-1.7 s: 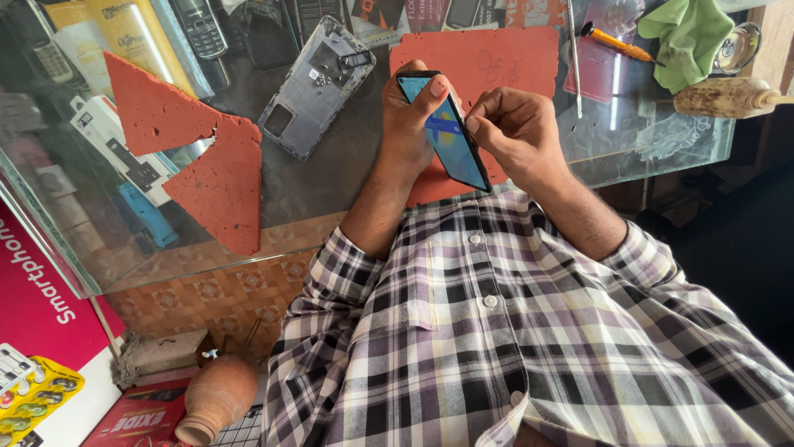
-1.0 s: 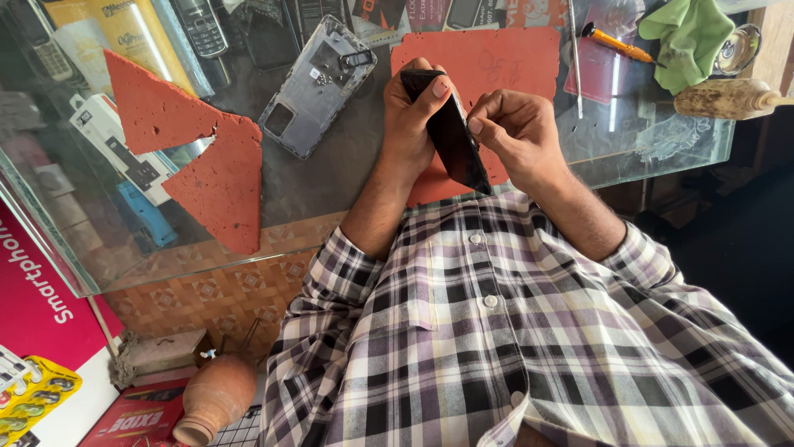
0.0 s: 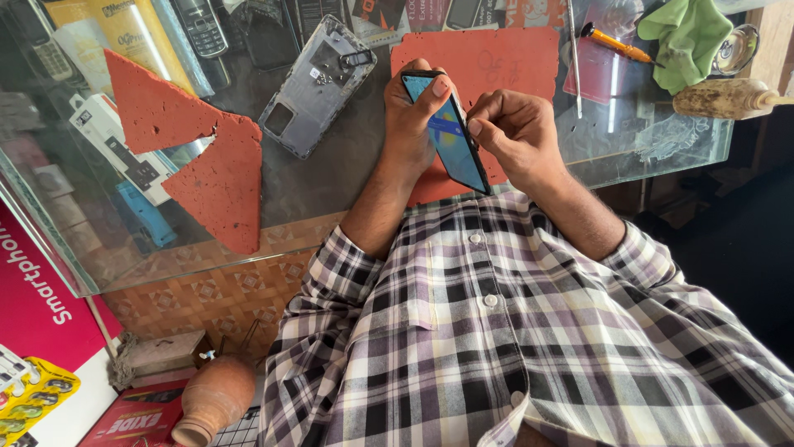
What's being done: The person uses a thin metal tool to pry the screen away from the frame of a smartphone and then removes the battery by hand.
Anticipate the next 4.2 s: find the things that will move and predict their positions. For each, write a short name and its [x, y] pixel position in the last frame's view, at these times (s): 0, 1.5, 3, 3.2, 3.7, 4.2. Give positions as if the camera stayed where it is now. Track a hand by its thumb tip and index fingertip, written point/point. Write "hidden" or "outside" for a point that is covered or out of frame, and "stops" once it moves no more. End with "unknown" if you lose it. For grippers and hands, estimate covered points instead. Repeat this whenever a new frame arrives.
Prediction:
black smartphone with back removed: [448, 134] [449, 135] [438, 121] [444, 122] [452, 120] [460, 124]
left hand: [444, 81]/[426, 96] [445, 83]/[440, 87] [428, 61]/[422, 72] [433, 61]/[426, 73] [436, 61]/[435, 55] [443, 67]/[437, 72]
right hand: [472, 123]/[476, 133] [473, 123]/[480, 135] [460, 106]/[466, 116] [464, 106]/[471, 116] [469, 103]/[475, 112] [477, 105]/[482, 113]

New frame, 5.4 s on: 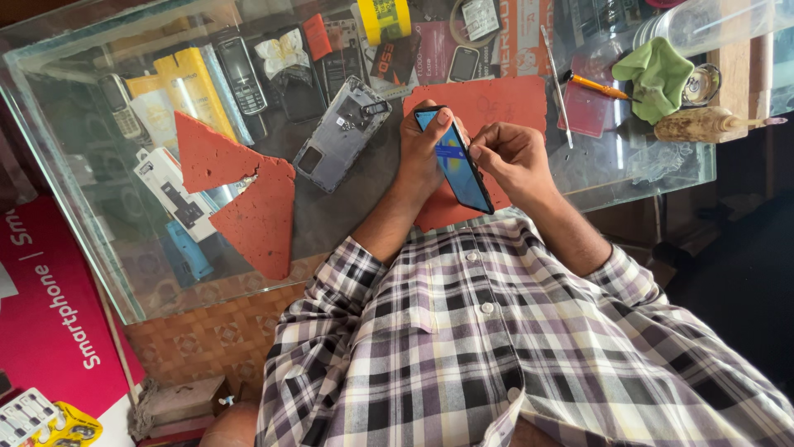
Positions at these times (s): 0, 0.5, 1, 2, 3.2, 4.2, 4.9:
black smartphone with back removed: [455, 160] [457, 160] [454, 163] [479, 207] stops
left hand: [445, 112]/[438, 126] [450, 113]/[436, 127] [445, 117]/[435, 129] [447, 178]/[463, 167] [472, 206]/[462, 181] [462, 196]/[460, 175] [466, 198]/[462, 175]
right hand: [474, 148]/[476, 154] [475, 148]/[476, 154] [473, 152]/[472, 157] [507, 218]/[511, 224] [518, 211]/[524, 213] [523, 209]/[521, 216] [513, 221]/[518, 221]

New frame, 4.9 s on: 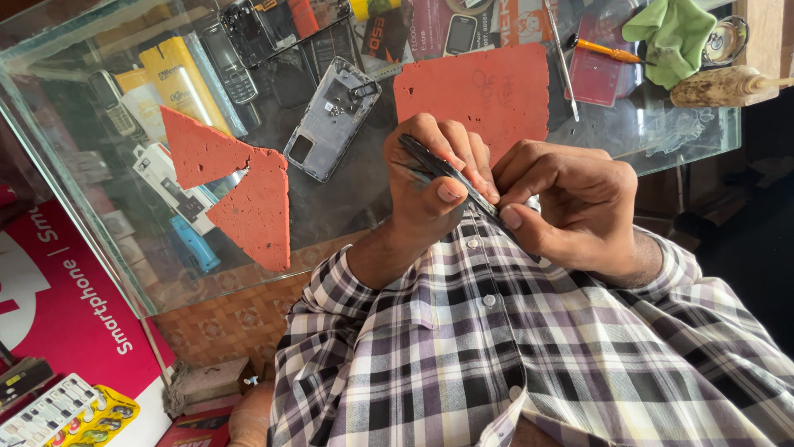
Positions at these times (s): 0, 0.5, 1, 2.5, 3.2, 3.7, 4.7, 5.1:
black smartphone with back removed: [471, 197] [471, 191] [468, 191] [469, 179] [463, 169] [464, 164] stops
left hand: [452, 190]/[450, 164] [460, 182]/[451, 159] [467, 178]/[453, 159] [460, 153]/[448, 146] [452, 130]/[433, 137] [456, 119]/[436, 130] [448, 114]/[433, 128] [449, 112]/[431, 128]
right hand: [506, 210]/[512, 210] [508, 206]/[513, 209] [502, 203]/[519, 209] [502, 181]/[516, 193] [490, 164]/[503, 176] [489, 157]/[502, 168] [485, 154]/[497, 170] [484, 153]/[498, 167]

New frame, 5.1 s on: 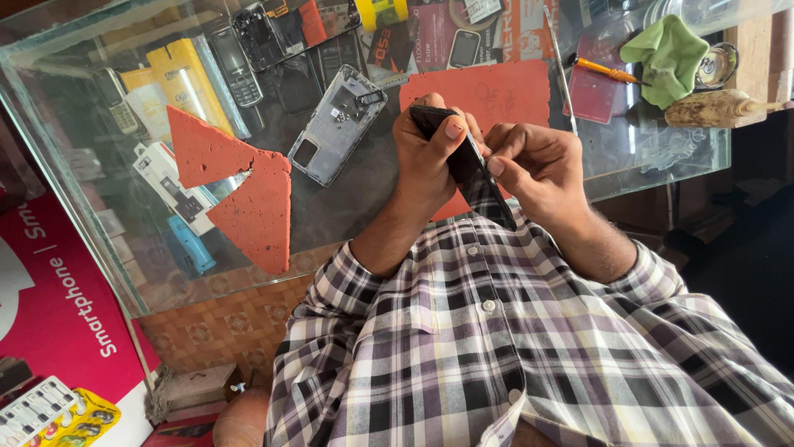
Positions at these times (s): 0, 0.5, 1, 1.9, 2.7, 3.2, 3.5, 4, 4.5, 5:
black smartphone with back removed: [466, 166] [465, 167] [463, 169] [467, 170] [501, 171] [517, 191] [511, 189] [469, 126] [477, 129] [483, 145]
left hand: [456, 120]/[436, 135] [456, 121]/[436, 136] [454, 124]/[433, 136] [460, 124]/[437, 138] [464, 277]/[459, 199] [498, 280]/[489, 234] [493, 269]/[481, 224] [455, 89]/[454, 107] [481, 98]/[470, 112] [485, 116]/[475, 130]
right hand: [488, 161]/[502, 175] [490, 160]/[501, 175] [486, 162]/[501, 176] [494, 162]/[499, 173] [529, 175]/[533, 174] [541, 201]/[550, 205] [532, 188]/[547, 196] [482, 134]/[493, 123] [502, 141]/[497, 122] [504, 138]/[501, 134]

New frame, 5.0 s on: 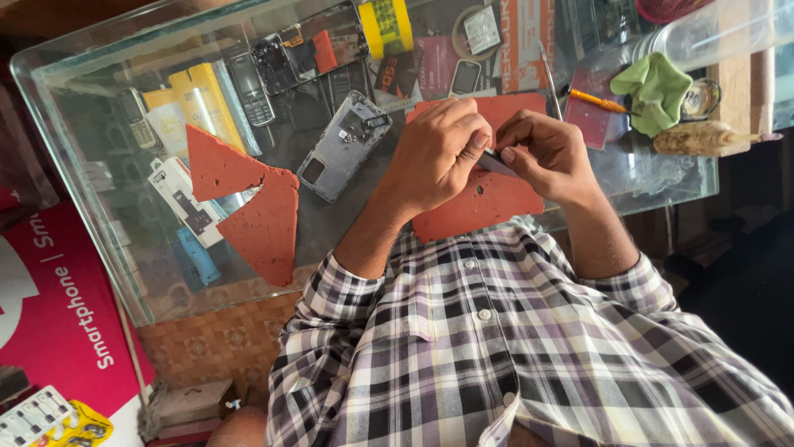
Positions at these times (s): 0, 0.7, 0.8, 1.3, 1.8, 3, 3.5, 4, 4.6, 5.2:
black smartphone with back removed: [485, 156] [489, 150] [490, 151] [491, 151] [491, 152] [492, 153] [492, 151] [494, 153] [497, 154] [476, 123]
left hand: [491, 128]/[480, 142] [503, 125]/[487, 131] [502, 124]/[488, 130] [499, 120]/[486, 129] [501, 122]/[487, 131] [503, 121]/[489, 128] [502, 121]/[488, 129] [507, 126]/[491, 133] [506, 123]/[491, 132] [435, 83]/[434, 36]
right hand: [505, 151]/[503, 148] [508, 143]/[512, 142] [509, 144]/[512, 143] [513, 145]/[514, 145] [510, 147]/[513, 149] [510, 146]/[512, 145] [510, 146]/[508, 142] [511, 147]/[513, 147] [514, 146]/[513, 146] [492, 138]/[495, 134]

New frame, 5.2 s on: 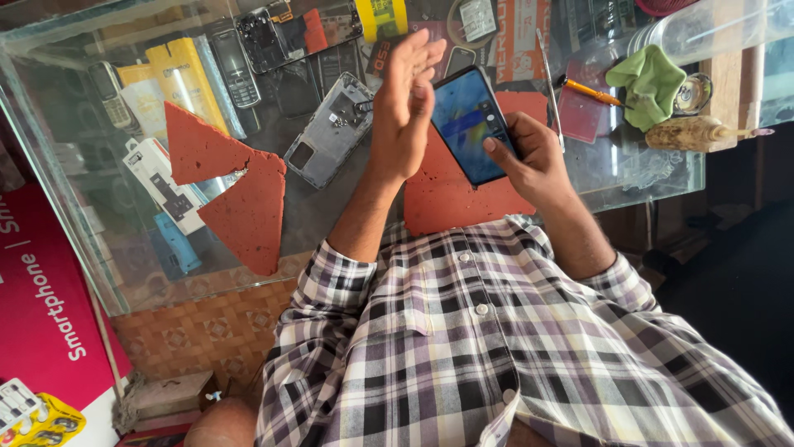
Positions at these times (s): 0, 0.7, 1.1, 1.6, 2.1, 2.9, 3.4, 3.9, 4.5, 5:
black smartphone with back removed: [470, 125] [467, 119] [473, 125] [455, 137] [458, 145] stops
left hand: [430, 85]/[428, 38] [427, 105]/[444, 80] [448, 114]/[454, 77] [458, 126]/[437, 81] [460, 133]/[433, 125] [462, 132]/[434, 125] [465, 129]/[438, 121] stops
right hand: [486, 140]/[489, 136] [488, 133]/[479, 127] [502, 122]/[487, 127] [485, 155]/[479, 129] [486, 141]/[486, 146] [481, 142]/[485, 149] [485, 139]/[487, 148] stops

